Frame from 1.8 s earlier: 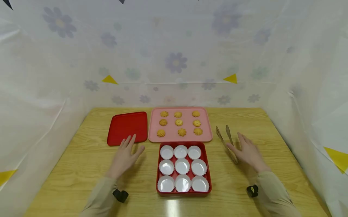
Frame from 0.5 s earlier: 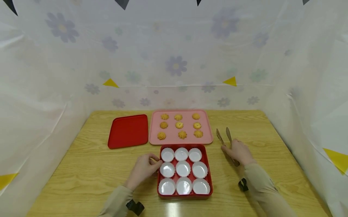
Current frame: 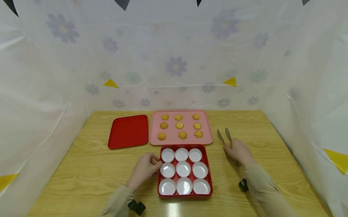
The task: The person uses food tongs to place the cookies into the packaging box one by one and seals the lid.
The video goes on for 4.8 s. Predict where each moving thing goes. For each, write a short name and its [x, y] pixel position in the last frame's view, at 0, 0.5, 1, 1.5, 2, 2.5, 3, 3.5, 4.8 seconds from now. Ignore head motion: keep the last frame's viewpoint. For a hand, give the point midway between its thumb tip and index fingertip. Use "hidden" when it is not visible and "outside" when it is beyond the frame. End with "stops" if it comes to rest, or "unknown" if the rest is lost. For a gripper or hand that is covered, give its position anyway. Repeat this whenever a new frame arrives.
metal food tongs: [228, 143] [227, 140] [217, 140] [212, 140] [209, 139] [209, 139] [209, 139] [209, 138] [206, 134]
golden flower-shaped cookie: [198, 134] [198, 134] [198, 134] [198, 134] [198, 134] [199, 133] [199, 133] [199, 133] [195, 128]
right hand: [230, 148] [229, 145] [222, 147] [215, 147] [212, 146] [211, 145] [212, 145] [213, 144] [208, 138]

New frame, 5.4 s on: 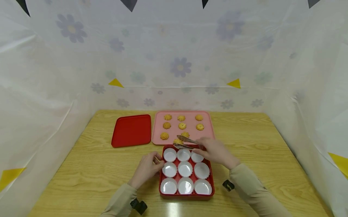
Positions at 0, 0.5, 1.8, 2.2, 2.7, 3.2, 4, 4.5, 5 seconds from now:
metal food tongs: [191, 145] [185, 152] [186, 152] [187, 151] [183, 150] [189, 147] [209, 134] stops
golden flower-shaped cookie: [178, 142] [173, 153] [172, 158] stops
right hand: [196, 151] [190, 155] [192, 155] [193, 154] [188, 152] [194, 149] [209, 138] [214, 141] [213, 138]

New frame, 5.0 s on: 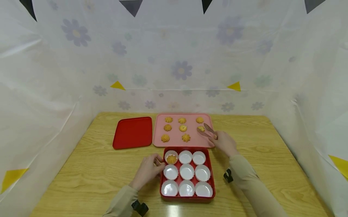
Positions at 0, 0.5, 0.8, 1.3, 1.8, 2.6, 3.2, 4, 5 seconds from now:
metal food tongs: [211, 134] [210, 132] [209, 132] [209, 132] [210, 132] [210, 133] [202, 148] [199, 153] [198, 153]
round yellow swirl cookie: [201, 129] [201, 129] [201, 129] [201, 128] [201, 127] [198, 127] [188, 146] [186, 155] [185, 159]
right hand: [214, 140] [212, 139] [212, 139] [212, 137] [212, 137] [211, 137] [205, 152] [202, 156] [200, 156]

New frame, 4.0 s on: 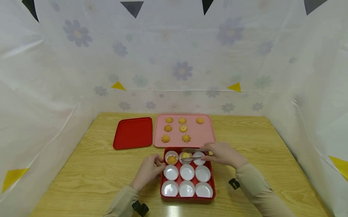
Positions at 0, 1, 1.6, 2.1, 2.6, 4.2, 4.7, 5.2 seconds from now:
metal food tongs: [200, 154] [198, 153] [198, 151] [201, 144] [205, 138] hidden hidden hidden
right hand: [202, 156] [201, 156] [200, 154] [205, 148] [207, 142] unknown

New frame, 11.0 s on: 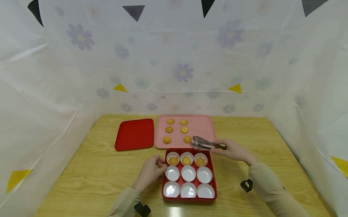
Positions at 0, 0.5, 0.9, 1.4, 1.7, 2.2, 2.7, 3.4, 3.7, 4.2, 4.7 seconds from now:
metal food tongs: [208, 145] [207, 140] [205, 139] [202, 138] stops
right hand: [212, 149] [209, 142] [208, 143] [205, 143] [205, 142] [202, 141] [201, 141] [202, 140] [202, 141] [203, 142] [201, 139]

